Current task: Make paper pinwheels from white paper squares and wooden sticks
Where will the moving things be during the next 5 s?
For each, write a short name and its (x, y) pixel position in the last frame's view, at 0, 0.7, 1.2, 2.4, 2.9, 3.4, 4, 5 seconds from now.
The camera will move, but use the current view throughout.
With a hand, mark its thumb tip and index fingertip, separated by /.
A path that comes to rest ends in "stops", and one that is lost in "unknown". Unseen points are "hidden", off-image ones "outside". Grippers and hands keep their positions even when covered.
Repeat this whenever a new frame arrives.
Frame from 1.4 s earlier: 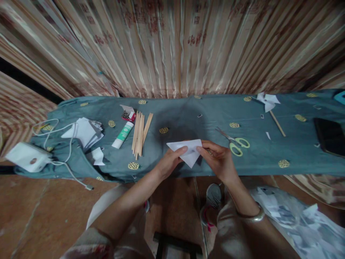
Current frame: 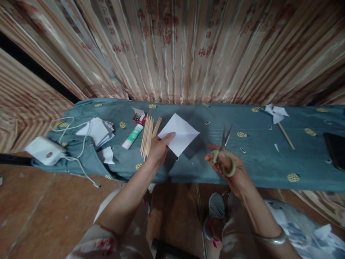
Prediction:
scissors with light green handles: (223, 151) (177, 165) (176, 166) (178, 165) (181, 165) (182, 165) (181, 165) (199, 169)
left hand: (177, 134)/(174, 131) (170, 129)/(170, 131) (171, 129)/(170, 133) (173, 130)/(171, 134) (173, 132)/(171, 134) (173, 132)/(171, 133) (172, 131)/(172, 132) (182, 136)/(178, 135)
right hand: (216, 152)/(208, 148) (173, 170)/(168, 169) (172, 170)/(168, 169) (172, 169)/(169, 169) (174, 170)/(172, 167) (175, 170)/(173, 168) (174, 170)/(173, 169) (188, 176)/(188, 171)

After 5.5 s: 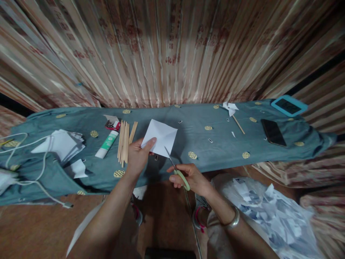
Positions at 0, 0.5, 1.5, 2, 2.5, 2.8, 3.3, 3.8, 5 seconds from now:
right hand: (168, 178)/(168, 175) (167, 172)/(166, 170) (165, 173)/(165, 170) (165, 173)/(165, 171) stops

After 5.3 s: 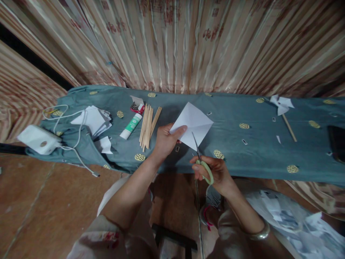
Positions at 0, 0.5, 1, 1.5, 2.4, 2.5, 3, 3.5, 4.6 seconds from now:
white paper square: (191, 126) (183, 120) (201, 152) (203, 138) (192, 126) (188, 123) stops
scissors with light green handles: (200, 159) (205, 161) (230, 145) (231, 140) (213, 153) (203, 159) (196, 163) stops
left hand: (188, 127)/(184, 134) (180, 121)/(176, 128) (201, 151)/(196, 151) (213, 149)/(206, 143) (193, 130)/(189, 129) (188, 126)/(185, 124) (187, 127)/(184, 129) stops
right hand: (191, 165)/(190, 165) (197, 170)/(195, 169) (215, 152)/(218, 142) (215, 142)/(220, 138) (202, 155)/(199, 152) (193, 163)/(191, 159) (187, 169)/(185, 167) stops

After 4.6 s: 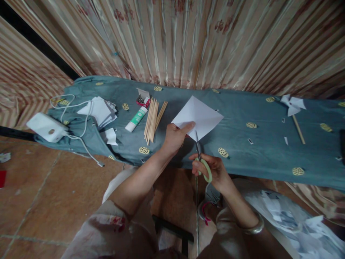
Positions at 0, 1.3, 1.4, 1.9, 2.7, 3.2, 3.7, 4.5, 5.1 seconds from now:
white paper square: (196, 119) (198, 120) (198, 120) (199, 121) (199, 121) (187, 111) (206, 140) (232, 139) (200, 120)
scissors with light green handles: (200, 157) (201, 156) (201, 156) (203, 155) (202, 155) (205, 155) (242, 137) (272, 136) (218, 147)
left hand: (195, 124)/(192, 126) (198, 125)/(195, 127) (198, 125)/(194, 129) (198, 127)/(194, 128) (198, 127)/(194, 126) (189, 118)/(186, 116) (205, 141)/(201, 140) (207, 139)/(203, 140) (196, 119)/(194, 121)
right hand: (191, 161)/(189, 162) (190, 161)/(191, 161) (191, 161)/(191, 161) (192, 160)/(193, 161) (190, 161)/(192, 161) (195, 158)/(194, 159) (224, 139)/(225, 135) (247, 136)/(252, 133) (214, 146)/(204, 147)

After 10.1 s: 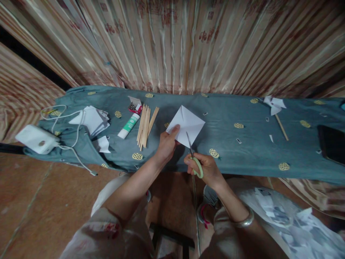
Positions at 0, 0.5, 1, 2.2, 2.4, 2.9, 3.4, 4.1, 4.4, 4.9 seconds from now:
white paper square: (186, 126) (185, 126) (176, 118) (196, 140) (199, 137) (192, 133) (181, 120) (184, 122) (183, 122) (181, 118)
scissors with light green handles: (193, 155) (192, 155) (193, 159) (224, 140) (227, 139) (218, 140) (198, 155) (195, 159) stops
left hand: (182, 124)/(180, 133) (181, 124)/(180, 132) (172, 117)/(172, 117) (183, 127)/(196, 133) (199, 143)/(200, 137) (197, 141)/(193, 138) (184, 127)/(183, 124) (184, 129)/(182, 127) (185, 129)/(184, 126) (186, 126)/(182, 119)
right hand: (184, 160)/(185, 165) (183, 160)/(185, 166) (184, 163)/(185, 169) (210, 144)/(213, 140) (212, 141)/(215, 138) (202, 143)/(206, 141) (189, 159)/(187, 157) (186, 165)/(186, 163) (185, 165)/(185, 164) (183, 163)/(184, 164)

